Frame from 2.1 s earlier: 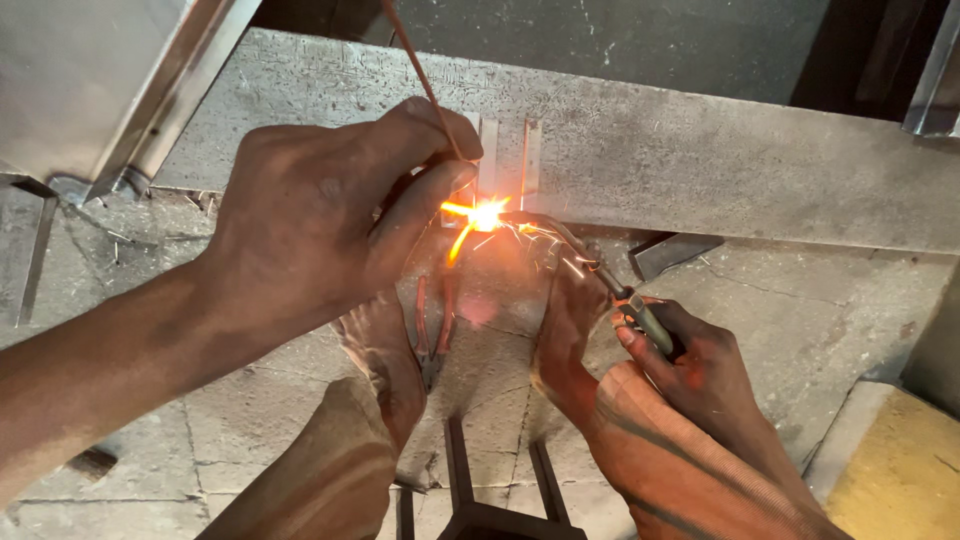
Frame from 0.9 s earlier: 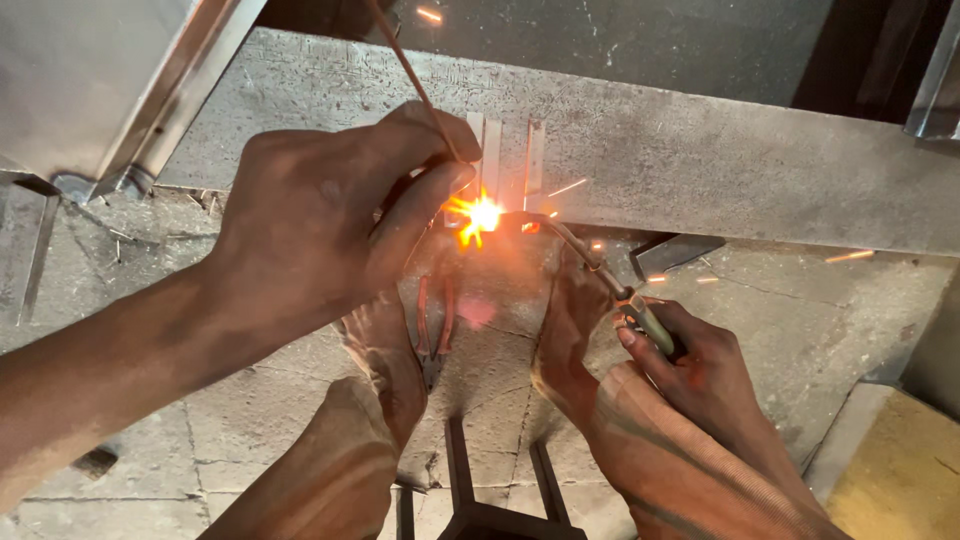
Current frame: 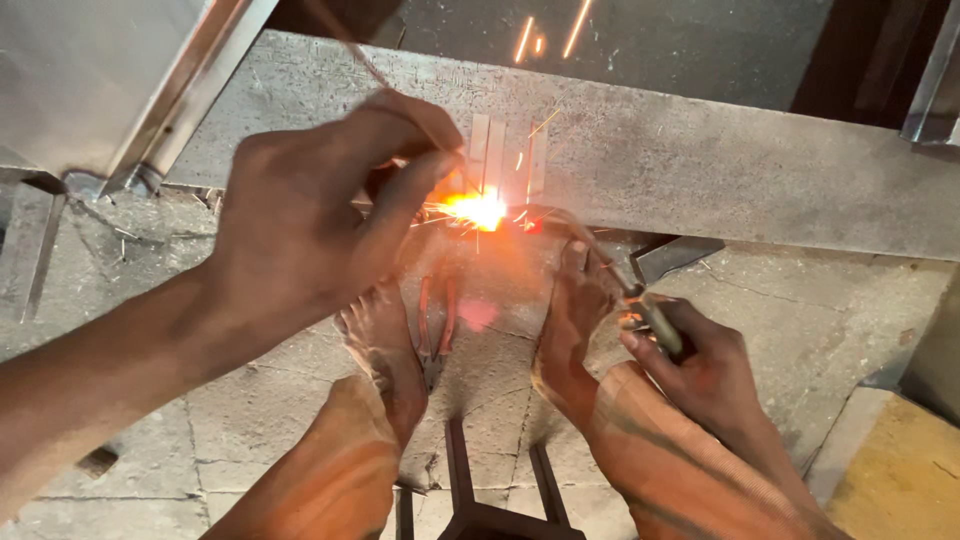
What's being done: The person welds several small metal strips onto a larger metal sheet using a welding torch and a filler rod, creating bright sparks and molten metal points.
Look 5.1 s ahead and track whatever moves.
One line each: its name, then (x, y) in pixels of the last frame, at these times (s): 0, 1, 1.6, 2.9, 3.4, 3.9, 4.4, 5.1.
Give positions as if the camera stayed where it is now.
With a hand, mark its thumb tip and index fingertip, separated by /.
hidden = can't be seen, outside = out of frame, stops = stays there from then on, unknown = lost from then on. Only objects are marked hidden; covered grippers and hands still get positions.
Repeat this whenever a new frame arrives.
gas welding torch with green handle: (630, 291) (656, 306) (653, 304) (659, 310) (663, 310) (663, 310) (659, 308) (657, 303)
thin copper-colored filler rod: (387, 87) (402, 356) (380, 393) (383, 405) (390, 399) (384, 403) (378, 400) (376, 393)
left hand: (434, 172)/(426, 163) (410, 350)/(422, 331) (418, 357)/(426, 323) (426, 353)/(436, 336) (434, 347)/(445, 334) (432, 337)/(443, 330) (428, 336)/(436, 325) (431, 348)/(436, 337)
right hand: (626, 339)/(635, 307) (645, 355)/(667, 308) (645, 354)/(667, 304) (650, 355)/(672, 305) (651, 356)/(674, 305) (653, 356)/(677, 306) (649, 352)/(672, 301) (652, 349)/(671, 301)

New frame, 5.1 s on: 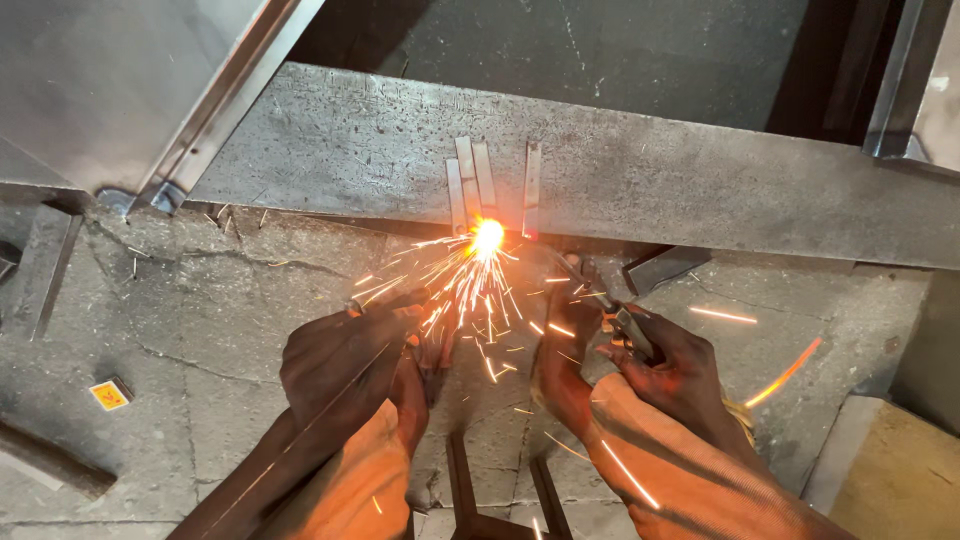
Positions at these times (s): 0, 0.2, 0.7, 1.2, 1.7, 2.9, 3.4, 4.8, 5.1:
gas welding torch with green handle: (614, 307) (616, 307) (618, 308) (619, 304) (623, 298) (645, 272) (645, 234) (639, 296) (633, 299)
thin copper-colored filler rod: (360, 375) (360, 371) (353, 372) (351, 368) (352, 363) (303, 342) (376, 305) (309, 366) (298, 353)
left hand: (407, 339)/(411, 328) (411, 333)/(407, 330) (408, 319)/(408, 304) (403, 308)/(412, 293) (421, 299)/(422, 288) (394, 278)/(396, 258) (424, 284)/(427, 260) (427, 297)/(425, 274) (422, 277)/(426, 258)
right hand: (611, 349)/(625, 305) (610, 348)/(626, 304) (608, 347)/(621, 304) (607, 346)/(625, 300) (611, 340)/(629, 292) (635, 321)/(651, 280) (598, 290)/(607, 252) (630, 348)/(642, 306) (630, 352)/(643, 318)

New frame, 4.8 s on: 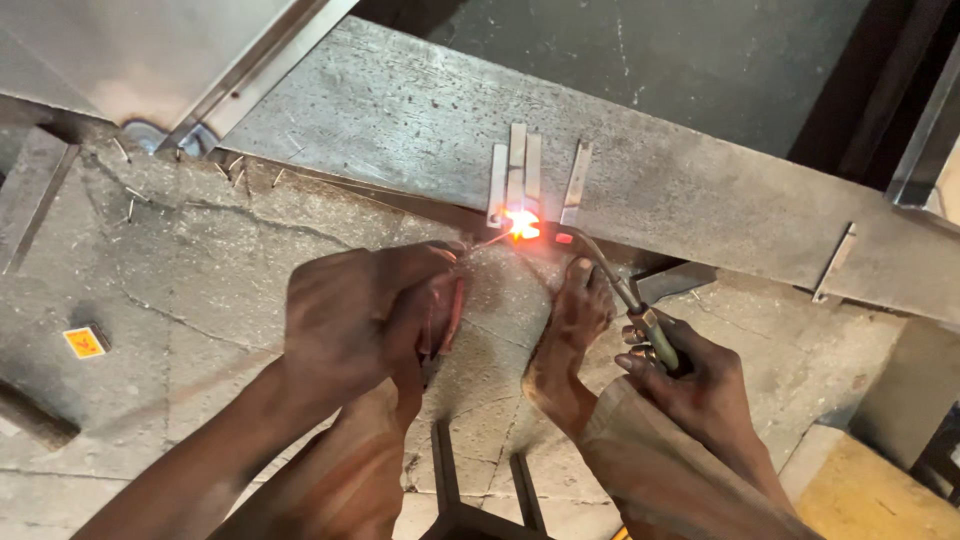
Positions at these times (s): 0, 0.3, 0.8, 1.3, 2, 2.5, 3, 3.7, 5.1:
thin copper-colored filler rod: (300, 345) (292, 329) (315, 263) (331, 255) (336, 243) (362, 235) (381, 226) (325, 174) (333, 173)
left hand: (437, 284)/(440, 259) (436, 262)/(447, 241) (466, 235)/(477, 223) (477, 236)/(488, 222) (477, 235)/(495, 222) (477, 231)/(497, 220) (475, 233)/(486, 227) (356, 183)/(347, 174) (399, 199)/(385, 180)

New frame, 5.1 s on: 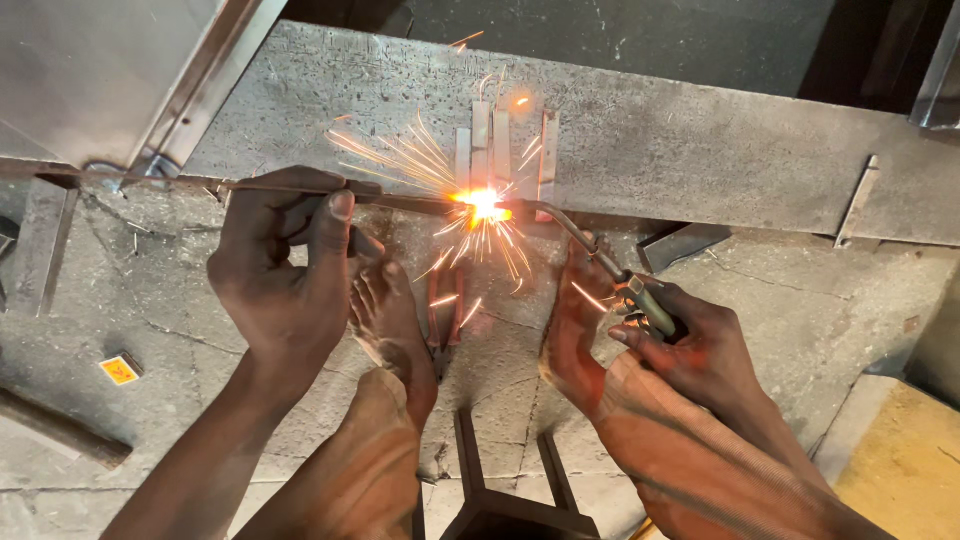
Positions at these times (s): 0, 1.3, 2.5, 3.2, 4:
thin copper-colored filler rod: (270, 186) (260, 171) (243, 164) (244, 165) (344, 343)
left hand: (343, 202)/(326, 185) (357, 188)/(337, 168) (356, 184)/(345, 171) (354, 191)/(347, 181) (358, 319)/(348, 316)

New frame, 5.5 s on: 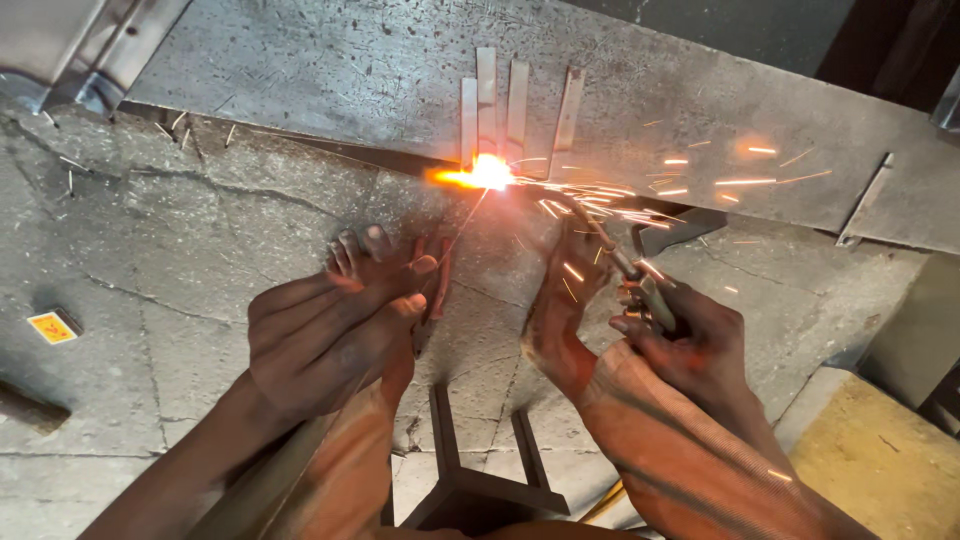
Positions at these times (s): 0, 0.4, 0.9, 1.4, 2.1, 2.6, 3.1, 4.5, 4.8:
gas welding torch with green handle: (636, 274) (633, 270) (630, 268) (627, 269) (639, 265) (627, 269) (625, 271) (618, 261) (619, 261)
thin copper-colored filler rod: (372, 360) (373, 362) (373, 356) (365, 355) (348, 353) (344, 356) (346, 352) (344, 338) (347, 331)
left hand: (400, 307)/(406, 296) (408, 302)/(404, 301) (405, 291)/(407, 290) (402, 285)/(404, 286) (382, 280)/(389, 281) (396, 285)/(390, 278) (398, 290)/(392, 283) (394, 267)/(398, 263) (396, 263)/(400, 257)
right hand: (620, 322)/(642, 272) (615, 318)/(637, 265) (615, 322)/(637, 269) (614, 319)/(631, 263) (623, 313)/(649, 265) (609, 309)/(633, 256) (610, 308)/(629, 256) (605, 305)/(629, 254) (603, 304)/(629, 250)

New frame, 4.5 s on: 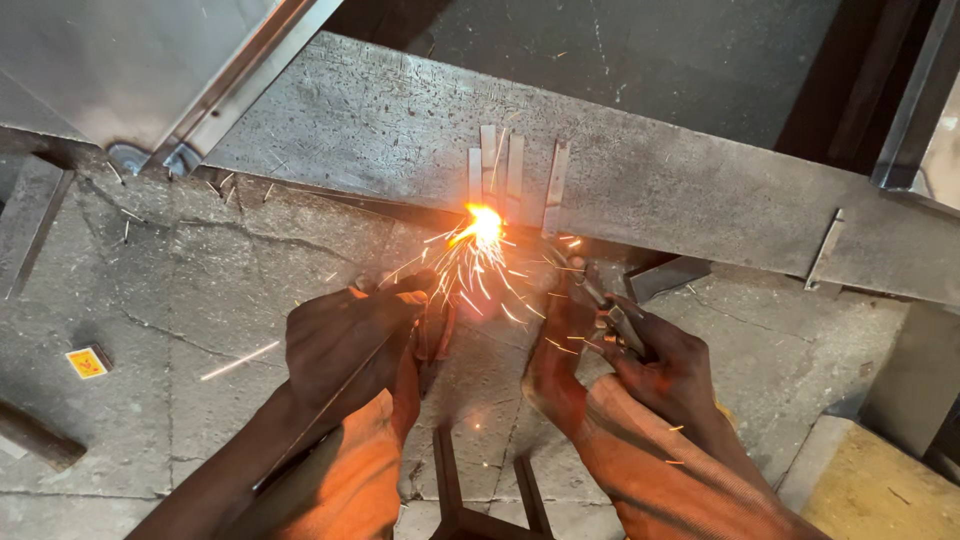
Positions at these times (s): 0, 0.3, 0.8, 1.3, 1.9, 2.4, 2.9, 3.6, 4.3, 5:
gas welding torch with green handle: (607, 305) (608, 304) (611, 300) (614, 303) (621, 321) (618, 320) (618, 320) (617, 318) stops
thin copper-colored filler rod: (366, 363) (368, 357) (372, 350) (365, 338) (354, 360) (366, 354) (363, 351) (362, 351) (347, 361) (342, 362)
left hand: (409, 303)/(414, 299) (411, 301)/(416, 294) (421, 294)/(421, 289) (407, 281)/(408, 287) (378, 325)/(377, 320) (392, 317)/(395, 317) (390, 313)/(396, 305) (395, 315)/(393, 305) (389, 308)/(395, 305) (386, 308)/(389, 308)
right hand: (598, 345)/(616, 298) (595, 344)/(616, 294) (600, 342)/(619, 292) (602, 344)/(621, 297) (605, 364)/(626, 317) (603, 363)/(622, 315) (600, 362)/(621, 314) (601, 361)/(620, 313) stops

